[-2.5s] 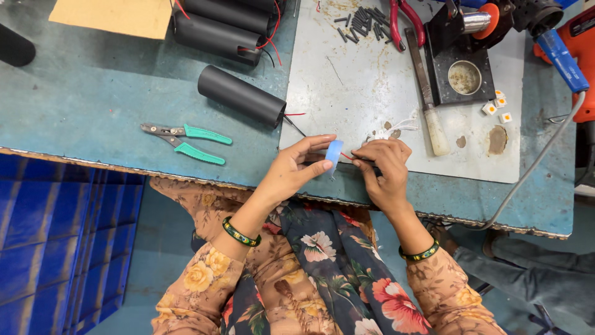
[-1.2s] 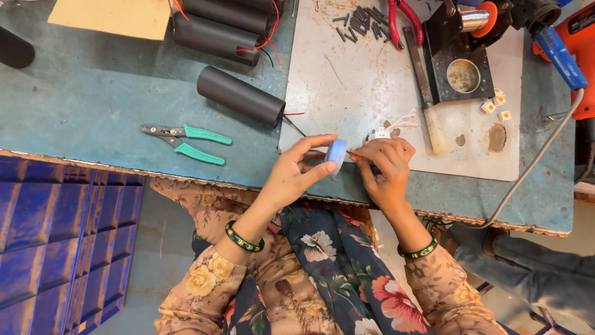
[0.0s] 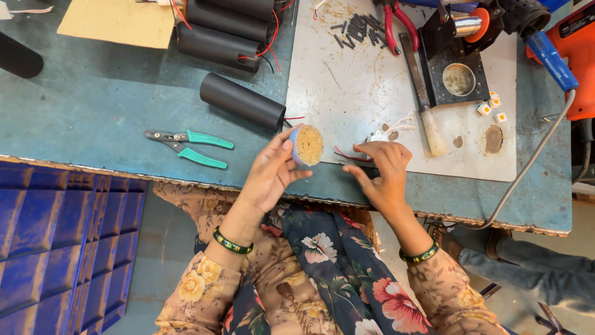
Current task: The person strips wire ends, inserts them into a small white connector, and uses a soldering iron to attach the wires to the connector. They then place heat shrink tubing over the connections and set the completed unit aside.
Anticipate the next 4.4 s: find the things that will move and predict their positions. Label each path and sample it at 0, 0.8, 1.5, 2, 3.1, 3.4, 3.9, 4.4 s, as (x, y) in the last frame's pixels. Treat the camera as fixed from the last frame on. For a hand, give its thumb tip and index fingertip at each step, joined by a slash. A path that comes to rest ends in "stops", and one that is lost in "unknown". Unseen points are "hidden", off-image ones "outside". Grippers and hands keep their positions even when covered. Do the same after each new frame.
small blue tub of yellow flux: (307, 145) (342, 167) (465, 99) (456, 88) stops
small white connector module with wires: (377, 140) (387, 145) (387, 145) (387, 145) (379, 142) stops
left hand: (288, 144)/(302, 129) (318, 158)/(344, 155) (293, 171)/(319, 169) (281, 162)/(297, 156) (348, 163)/(348, 147) (359, 159)/(358, 152) (355, 144)/(351, 144) (320, 167)/(317, 147)
right hand: (342, 168)/(358, 147) (334, 190)/(373, 132) (446, 115)/(507, 86) (419, 131)/(425, 131) (365, 158)/(373, 138) (370, 155)/(383, 134) (367, 147)/(387, 132) (358, 148)/(366, 135)

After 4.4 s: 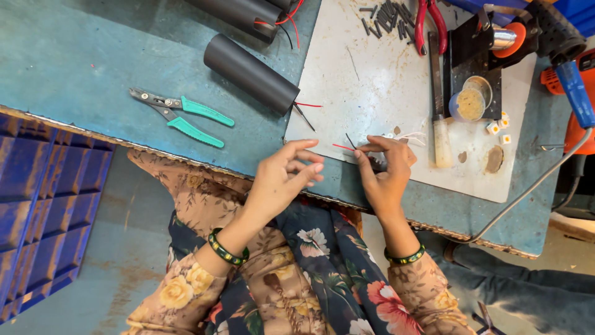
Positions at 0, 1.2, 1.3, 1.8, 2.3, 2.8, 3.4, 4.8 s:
small white connector module with wires: (381, 149) (385, 151) (383, 156) (381, 158) (393, 150) (389, 151) (384, 154) (391, 148)
black cylinder housing with red and black wires: (251, 73) (251, 73) (251, 73) (251, 73) (251, 73) (251, 73) (251, 73) (239, 109)
left hand: (319, 168)/(317, 145) (345, 147)/(351, 131) (343, 143)/(350, 129) (343, 142)/(346, 142) (343, 148)/(346, 149) (338, 155)/(341, 155) (293, 135)/(293, 115) (307, 146)/(304, 143)
right hand: (359, 153)/(371, 140) (375, 166)/(392, 149) (365, 174)/(381, 150) (369, 166)/(375, 146) (373, 159)/(392, 138) (370, 159)/(384, 142) (365, 169)/(381, 144) (540, 114)/(556, 120)

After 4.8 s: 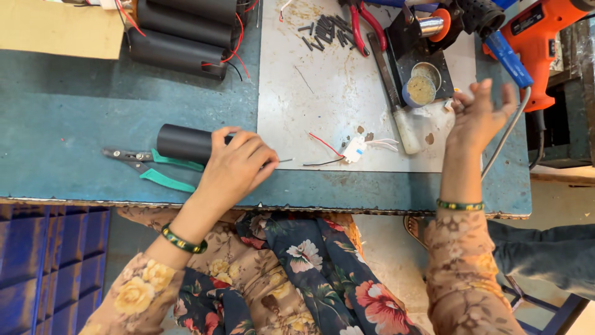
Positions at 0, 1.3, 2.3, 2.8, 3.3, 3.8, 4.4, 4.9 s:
black cylinder housing with red and black wires: (205, 146) (204, 146) (204, 144) (204, 147) (204, 148) (207, 143) (219, 146) (218, 142)
blue-handled soldering iron: (498, 45) (498, 45) (391, 85) (374, 74) (369, 77) (399, 121) (383, 163) (371, 179)
left hand: (275, 165)/(270, 162) (276, 156)/(271, 154) (271, 154)/(269, 150) (268, 154)/(269, 149) (267, 155)/(268, 151) (273, 156)/(271, 155) (284, 164)/(281, 162) (280, 162)/(279, 162)
right hand: (487, 83)/(506, 85) (471, 69)/(461, 72) (407, 88)/(410, 86) (384, 74)/(385, 72) (380, 77)/(383, 73) (412, 127)/(419, 120) (397, 175)/(408, 164) (381, 187)/(389, 174)

